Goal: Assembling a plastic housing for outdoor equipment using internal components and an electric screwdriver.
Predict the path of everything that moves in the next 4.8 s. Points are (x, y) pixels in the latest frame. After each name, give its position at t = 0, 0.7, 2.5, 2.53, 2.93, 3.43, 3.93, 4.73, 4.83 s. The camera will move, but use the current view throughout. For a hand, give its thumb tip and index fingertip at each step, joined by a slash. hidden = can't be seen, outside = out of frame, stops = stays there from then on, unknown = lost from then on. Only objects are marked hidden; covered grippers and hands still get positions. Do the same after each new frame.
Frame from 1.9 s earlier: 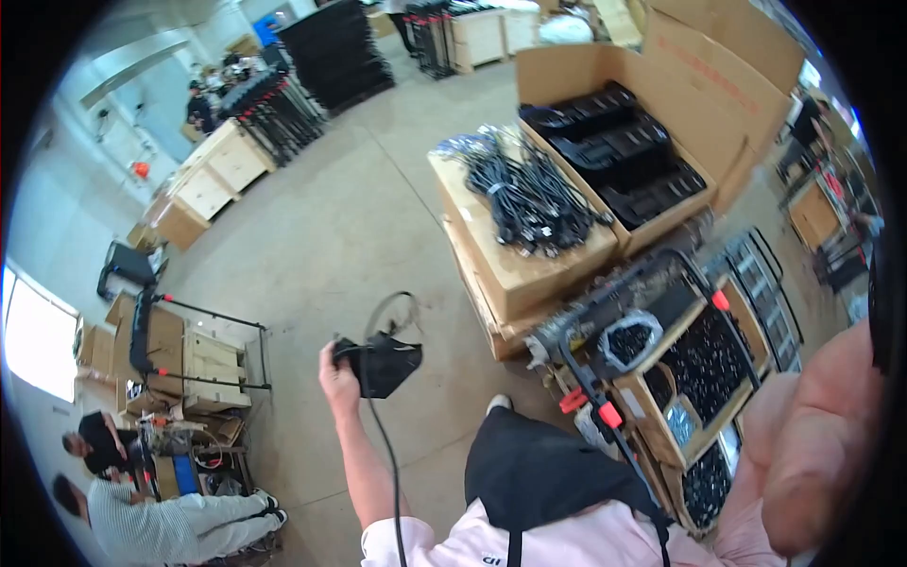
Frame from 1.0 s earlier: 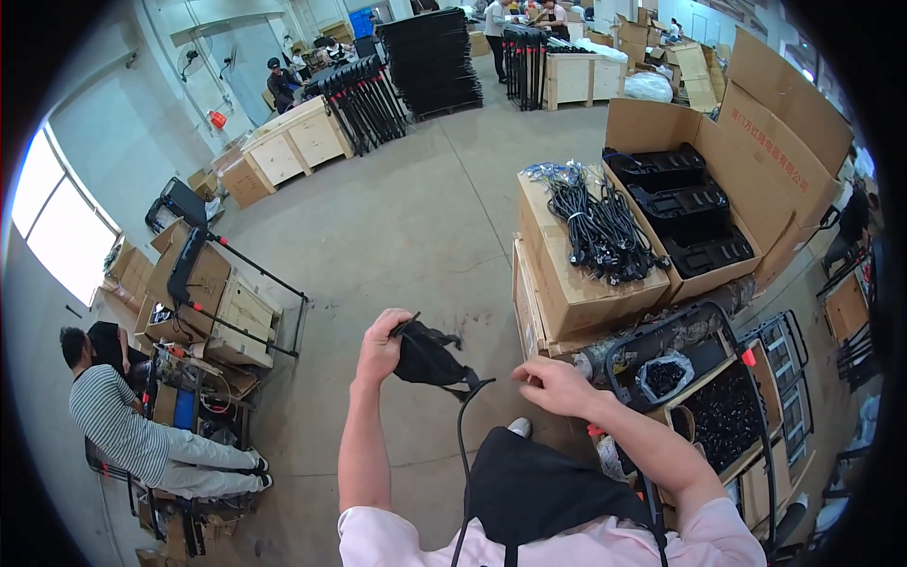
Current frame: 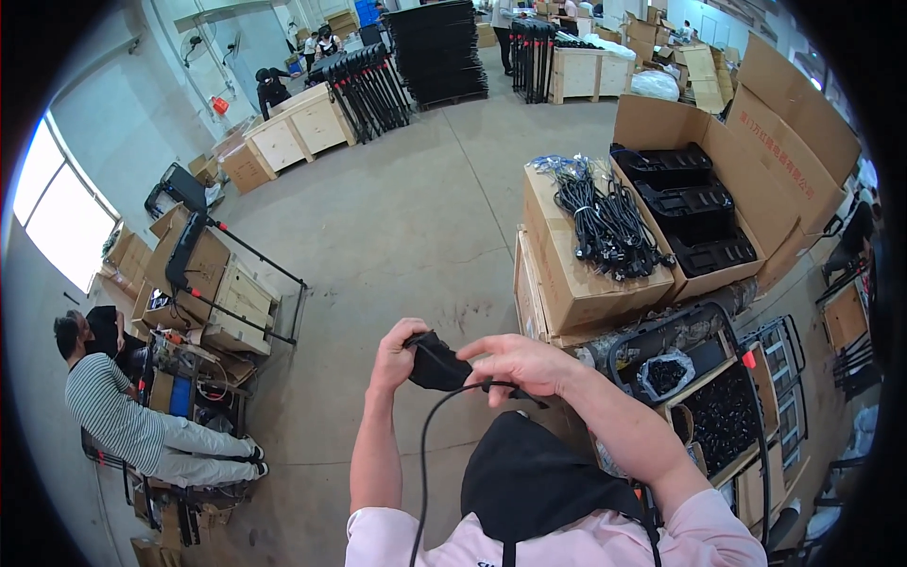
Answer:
black waist pouch: (438, 364) (476, 366) (523, 405) (525, 406) (516, 421) (504, 440) (496, 437) (493, 470) (494, 467)
left hand: (414, 343)/(422, 331) (449, 345)/(458, 332) (530, 451)/(524, 451) (558, 448)/(555, 446) (605, 261)/(595, 260) (458, 426)/(456, 448) (424, 382)/(431, 386) (379, 370)/(386, 360) (399, 380)/(408, 372)
right hand: (478, 369)/(462, 358) (540, 363)/(510, 359) (560, 433)/(567, 412) (558, 431)/(565, 410) (527, 434)/(528, 412) (546, 450)/(546, 427) (533, 454)/(532, 429) (508, 482)/(508, 452) (508, 483)/(505, 450)

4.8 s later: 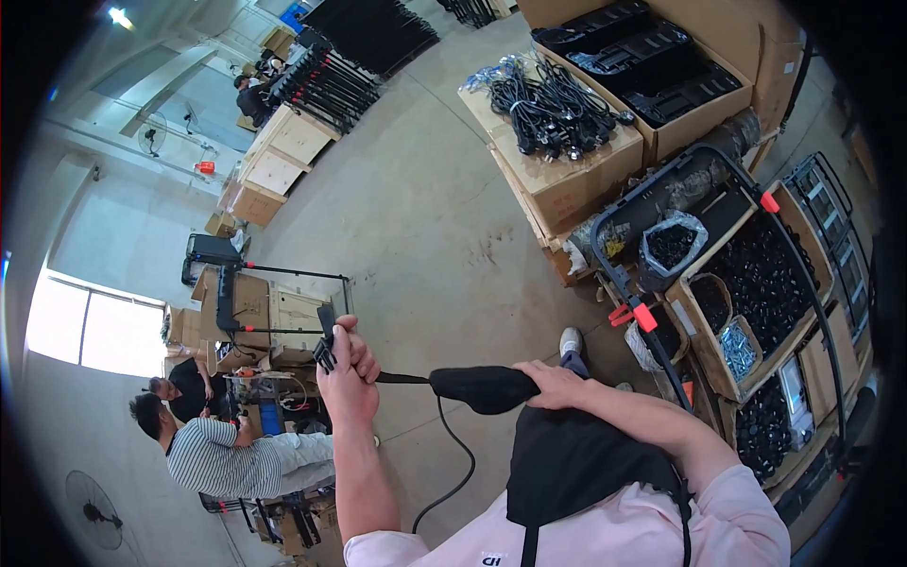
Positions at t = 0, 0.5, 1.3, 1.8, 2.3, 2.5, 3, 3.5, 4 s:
black waist pouch: (485, 387) (468, 396) hidden hidden hidden hidden hidden hidden hidden
left hand: (339, 330)/(351, 321) (402, 396)/(408, 393) (460, 518)/(461, 515) (440, 504)/(439, 503) (432, 483)/(434, 488) (421, 458)/(422, 467) (508, 348)/(513, 338) (536, 353)/(566, 341) (575, 369)/(592, 371)
right hand: (528, 401)/(519, 367) (631, 400)/(629, 389) (644, 440)/(637, 433) (627, 428)/(621, 423) (654, 450)/(651, 447) (671, 481)/(669, 478) (690, 537)/(695, 539) (619, 515)/(626, 509) (596, 501)/(586, 476)

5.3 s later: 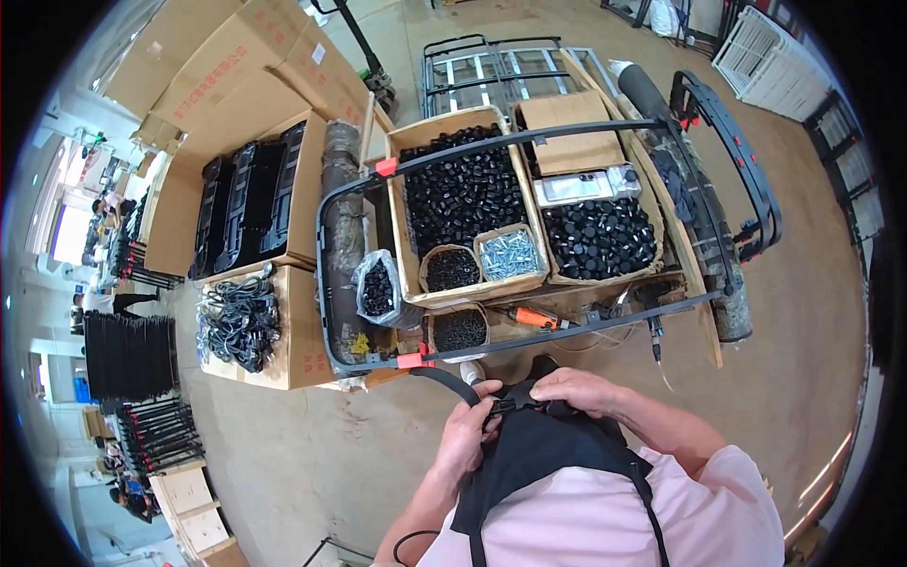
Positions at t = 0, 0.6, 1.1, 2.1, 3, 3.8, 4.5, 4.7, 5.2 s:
left hand: (490, 400)/(499, 388) (488, 397)/(498, 385) (449, 411)/(457, 409) (486, 383)/(487, 372) (445, 393)/(451, 390) (379, 440)/(385, 431) (482, 498)/(484, 492) (483, 503)/(482, 497) (442, 493)/(446, 493)
right hand: (533, 394)/(533, 410) (510, 395)/(514, 410) (535, 382)/(538, 397) (520, 389)/(510, 398) (530, 392)/(523, 396) (475, 423)/(470, 411) (421, 456)/(424, 449) (421, 464)/(424, 458) (438, 493)/(447, 488)

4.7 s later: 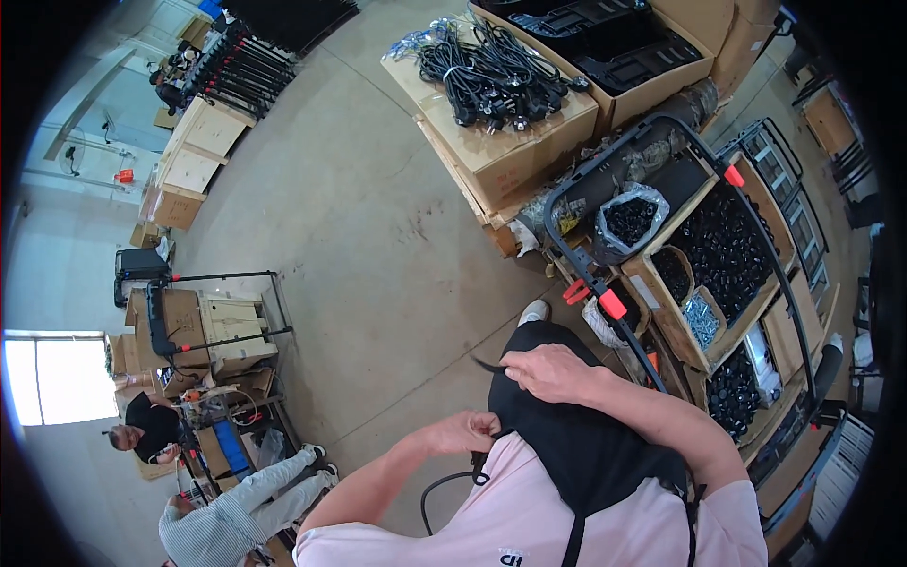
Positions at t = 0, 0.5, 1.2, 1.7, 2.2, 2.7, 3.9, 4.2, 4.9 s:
left hand: (494, 447)/(495, 439) (477, 402)/(479, 406) (482, 438)/(490, 414) (476, 421)/(482, 422) (446, 419)/(445, 419) (522, 390)/(522, 376) (561, 110)/(558, 117) (532, 53)/(514, 56) (494, 41)/(496, 51)
right hand: (513, 374)/(511, 367) (494, 411)/(496, 410) (492, 425)/(494, 416) (486, 427)/(485, 408) (639, 438)/(634, 430) (578, 531)/(572, 525) (615, 437)/(616, 438) (607, 433)/(605, 435) (635, 421)/(639, 415)

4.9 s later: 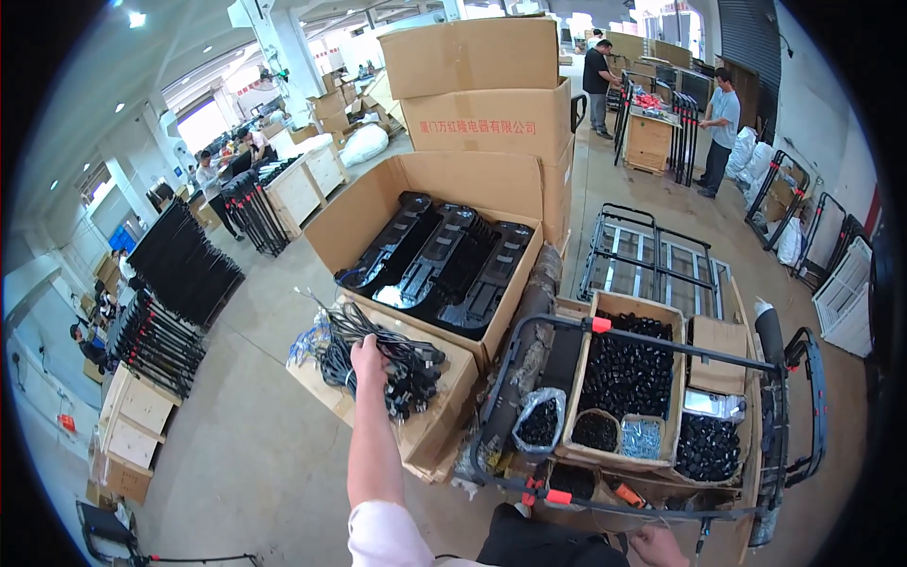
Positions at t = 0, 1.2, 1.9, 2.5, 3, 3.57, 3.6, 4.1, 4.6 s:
black power cord: (366, 340) (542, 495) (608, 511) (659, 537) outside outside outside (640, 552) (613, 559)
left hand: (371, 334)/(375, 342) (540, 499)/(542, 506) (596, 517)/(586, 533) outside/(635, 446) outside/(702, 540) (668, 498)/(656, 373) (658, 498)/(646, 378) (630, 500)/(630, 461) (592, 509)/(608, 504)
right hand: (634, 541)/(636, 534) (591, 527)/(583, 532) (671, 460)/(661, 463) (708, 493)/(693, 518) (720, 530)/(700, 556) (701, 530)/(684, 551) (698, 529)/(680, 550) (669, 530)/(649, 547) (623, 552)/outside

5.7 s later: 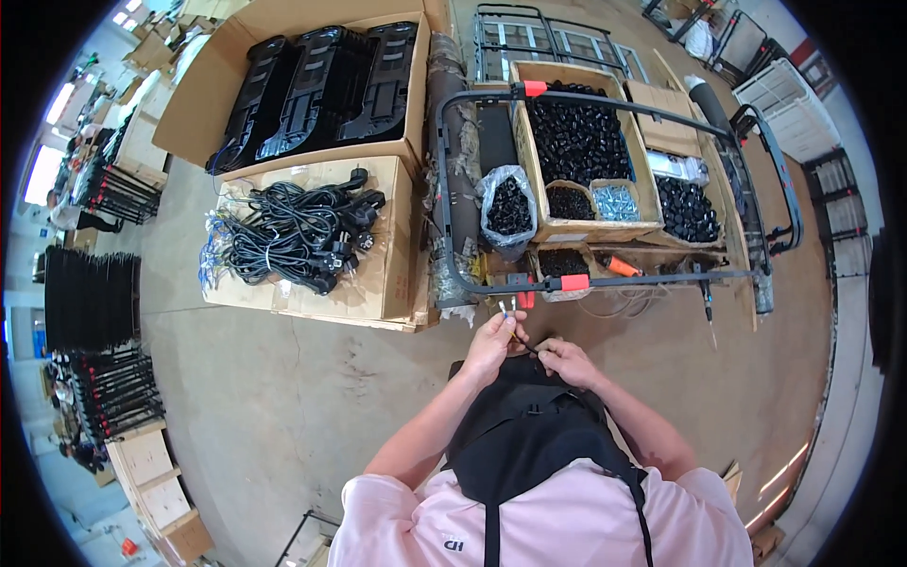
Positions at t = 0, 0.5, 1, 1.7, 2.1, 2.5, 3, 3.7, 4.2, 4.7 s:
black power cord: (534, 352) (523, 347) (526, 346) (514, 348) (505, 346) (499, 334) (493, 334) (494, 305) (481, 303) (483, 297)
left hand: (511, 315)/(524, 317) (497, 309)/(511, 314) (498, 303)/(515, 305) (493, 301)/(500, 305) (493, 300)/(501, 305) (484, 343)/(490, 339) (498, 357)/(502, 362) (496, 320)/(503, 320) (489, 310)/(497, 312) (492, 307)/(499, 314)
right hand: (540, 354)/(537, 360) (530, 348)/(525, 352) (531, 347)/(525, 351) (520, 350)/(514, 355) (512, 347)/(506, 351) (502, 325)/(494, 329) (514, 284)/(521, 279) (482, 213)/(476, 223) (487, 225)/(494, 228) (475, 252)/(485, 260)

